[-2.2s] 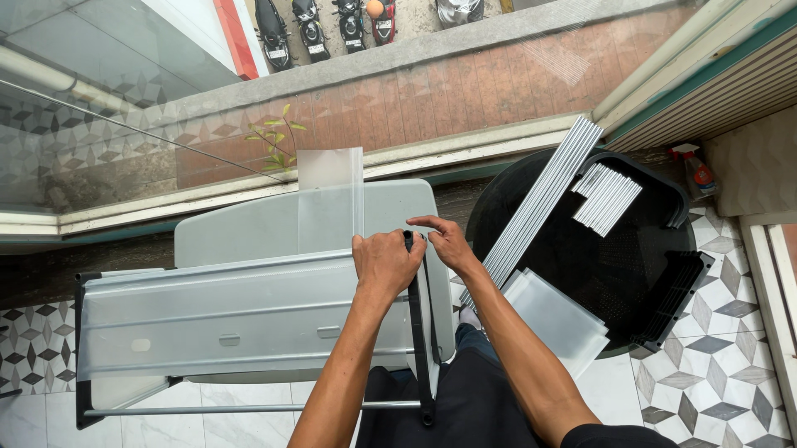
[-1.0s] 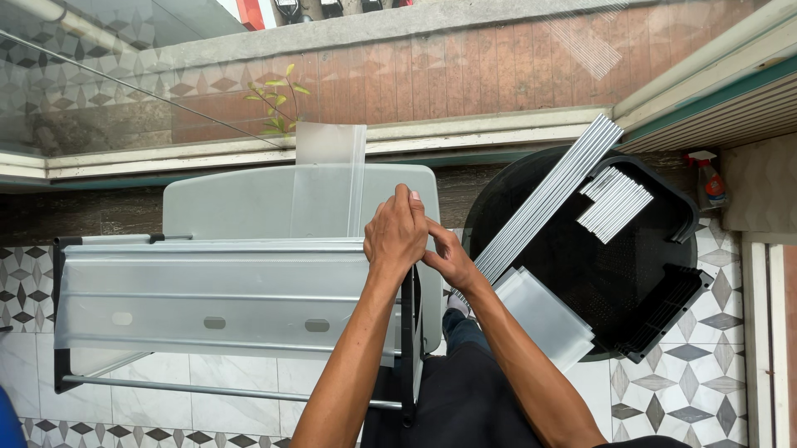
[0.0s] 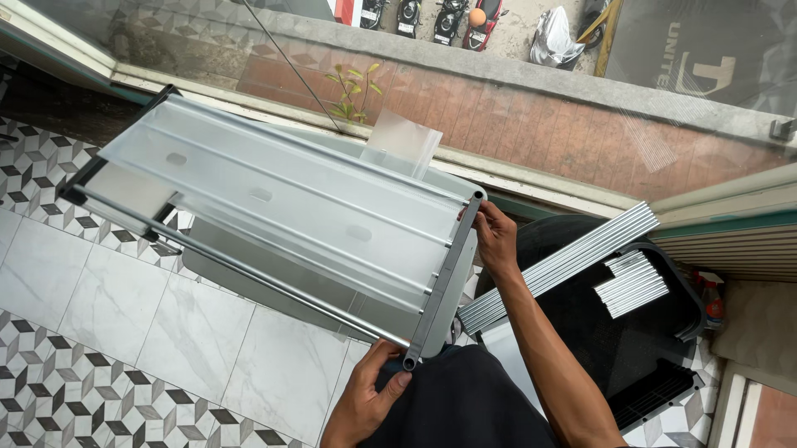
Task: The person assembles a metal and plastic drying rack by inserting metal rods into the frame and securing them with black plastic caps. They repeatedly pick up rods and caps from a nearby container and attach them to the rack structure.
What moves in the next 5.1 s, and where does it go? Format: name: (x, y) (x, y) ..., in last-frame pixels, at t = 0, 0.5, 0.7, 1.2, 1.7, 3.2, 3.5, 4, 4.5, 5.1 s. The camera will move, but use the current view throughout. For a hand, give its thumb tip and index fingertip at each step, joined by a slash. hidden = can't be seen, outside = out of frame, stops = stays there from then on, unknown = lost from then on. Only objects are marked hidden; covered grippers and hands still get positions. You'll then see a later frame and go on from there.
rack shelf with metal rods, black end bars and translucent sheet: (274, 218) (260, 214) (262, 224) (261, 260) (263, 256) (162, 269) (149, 224) (122, 210) (125, 228) (203, 237)
rack base tier with upright translucent side panels: (299, 255) (274, 242) (275, 238) (284, 271) (271, 281) (154, 302) (146, 257) (135, 240) (150, 258) (202, 252)
left hand: (410, 373)/(412, 349) (356, 387)/(369, 366) (358, 400)/(368, 389) (399, 391)/(398, 383) (321, 352)/(330, 330) (101, 298)/(102, 285) (99, 247)/(88, 243) (110, 231)/(105, 234) (120, 262)/(112, 262) (142, 132)/(166, 139)
right hand: (472, 211)/(465, 203) (457, 243)/(452, 225) (462, 264)/(454, 244) (463, 251)/(453, 236) (440, 248)/(455, 224) (66, 268)/(54, 239) (54, 250)/(64, 240) (29, 238)/(41, 235) outside/(15, 239) (133, 135)/(158, 137)

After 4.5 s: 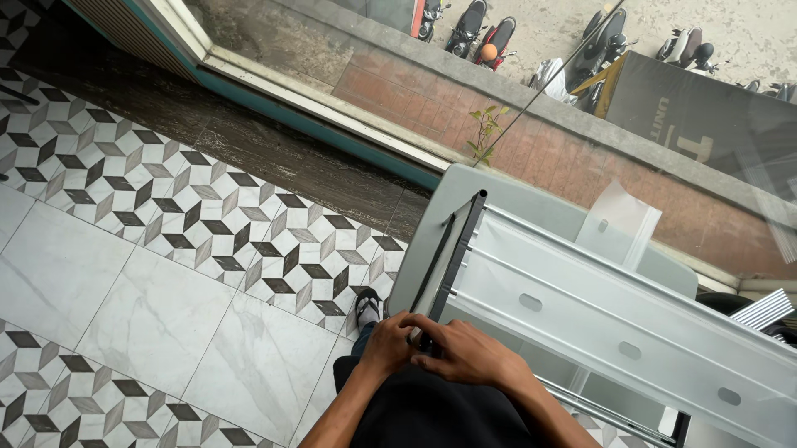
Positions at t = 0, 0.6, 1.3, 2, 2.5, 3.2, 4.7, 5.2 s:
rack shelf with metal rods, black end bars and translucent sheet: (623, 336) (612, 333) (611, 329) (650, 308) (638, 291) (618, 278) (582, 260) (593, 259)
rack base tier with upright translucent side panels: (573, 355) (562, 339) (567, 331) (568, 337) (572, 304) (572, 304) (540, 309) (554, 306)
left hand: (427, 334)/(412, 332) (459, 191)/(462, 198) (470, 193)/(462, 193) (453, 175)/(461, 204) (456, 189)/(457, 180) (426, 332)/(438, 320) (374, 270)/(364, 251) unknown
right hand: (413, 356)/(403, 319) (460, 195)/(469, 198) (462, 181)/(461, 201) (490, 159)/(500, 160) (475, 165)/(492, 164) (479, 161)/(484, 169) (795, 421)/outside (763, 415)/(782, 408)

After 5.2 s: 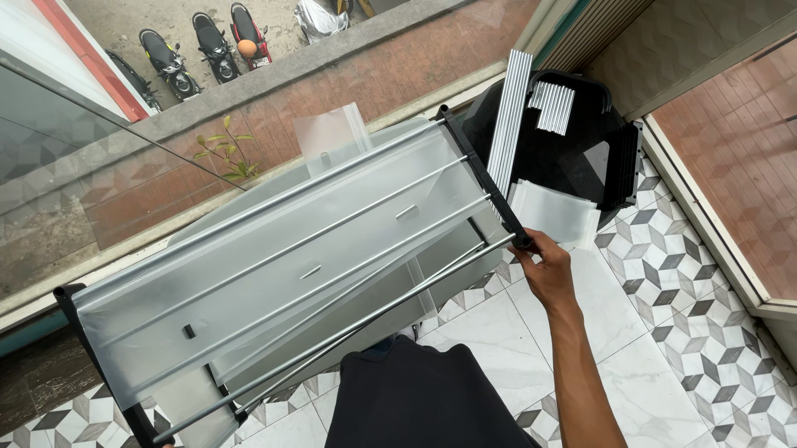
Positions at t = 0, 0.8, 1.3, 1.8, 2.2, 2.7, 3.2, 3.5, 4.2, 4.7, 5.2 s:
rack shelf with metal rods, black end bars and translucent sheet: (299, 268) (326, 271) (351, 259) (360, 250) (339, 275) (331, 278) (327, 285) (322, 290) (347, 257) (363, 237) (328, 200)
rack base tier with upright translucent side panels: (349, 299) (355, 307) (355, 307) (355, 307) (355, 307) (355, 307) (353, 319) (350, 325) (363, 317) (335, 298) (335, 298)
right hand: (510, 247)/(515, 230) (517, 255)/(524, 244) (538, 254)/(536, 240) (531, 200)/(516, 207) (466, 156)/(457, 140) (470, 152)/(454, 151) (452, 137)/(453, 162) (450, 139)/(454, 166) (469, 127)/(455, 130) (580, 165)/(544, 160) (545, 255)/(534, 231)

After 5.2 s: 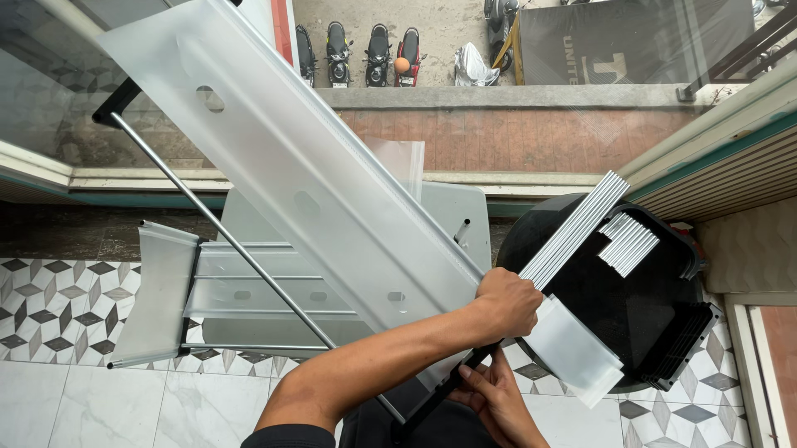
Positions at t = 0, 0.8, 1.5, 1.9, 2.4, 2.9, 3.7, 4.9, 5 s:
rack shelf with metal rods, black end bars and translucent sheet: (305, 212) (284, 221) (329, 226) (344, 229) (338, 228) (332, 224) (309, 248) (307, 233) (309, 232)
rack base tier with upright translucent side panels: (311, 299) (311, 299) (311, 299) (327, 288) (329, 284) (328, 280) (322, 269) stops
left hand: (523, 312)/(509, 316) (439, 343)/(422, 343) (349, 284)/(354, 264) (102, 307)/(96, 296) (94, 299)/(112, 291) (115, 293)/(131, 284) (153, 345)/(152, 327) (297, 396)/(306, 393) (297, 394)/(305, 392)
right hand: (464, 363)/(481, 335) (359, 375)/(383, 347) (389, 364)/(408, 341) (408, 375)/(420, 351) (406, 383)/(415, 359) (391, 393)/(405, 367) (361, 381)/(371, 368) (311, 408)/(319, 391) (305, 405)/(318, 391)

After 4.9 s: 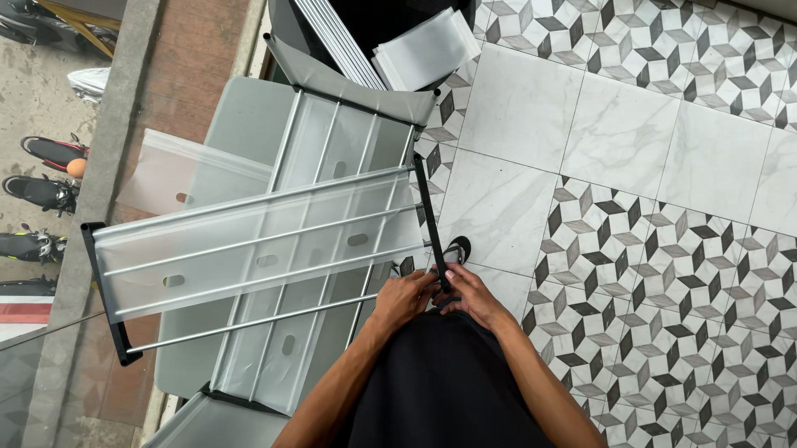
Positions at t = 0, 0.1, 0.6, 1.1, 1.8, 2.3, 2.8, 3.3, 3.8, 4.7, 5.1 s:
left hand: (434, 286)/(434, 279) (433, 288)/(433, 281) (434, 287)/(438, 268) (438, 286)/(436, 279) (437, 285)/(437, 268) (438, 286)/(427, 278) (438, 281)/(428, 273) (423, 266)/(423, 252) (430, 264)/(426, 257) (392, 281)/(395, 252) (430, 260)/(428, 250)
right hand: (448, 272)/(434, 268) (444, 279)/(434, 269) (446, 275)/(435, 269) (447, 274)/(436, 267) (448, 271)/(439, 265) (443, 272)/(440, 268) (443, 273)/(439, 269) (438, 284)/(441, 268) (433, 272)/(437, 258) (433, 269)/(434, 254) (433, 267)/(434, 251)

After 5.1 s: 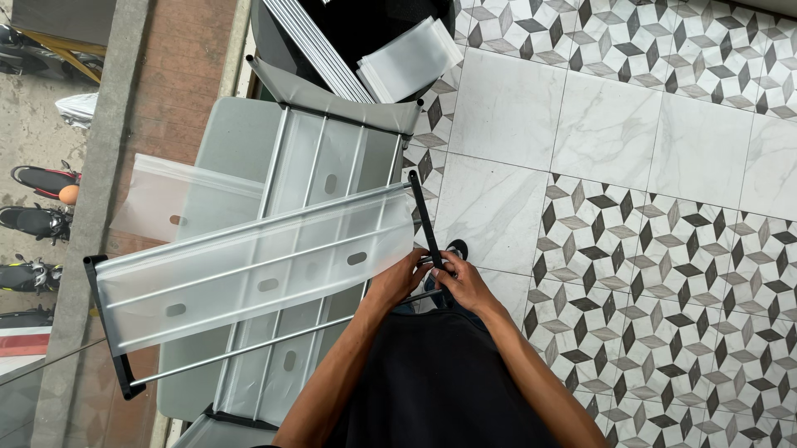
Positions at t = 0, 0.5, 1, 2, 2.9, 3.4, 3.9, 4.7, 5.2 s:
left hand: (429, 263)/(426, 253) (426, 261)/(425, 257) (430, 260)/(423, 258) (433, 259)/(428, 257) (417, 240)/(418, 221) (424, 234)/(422, 230) stops
right hand: (432, 270)/(432, 255) (432, 266)/(429, 258) (435, 265)/(431, 260) (437, 266)/(433, 263) (441, 270)/(441, 270) (433, 238)/(428, 239) (433, 232)/(429, 239) stops

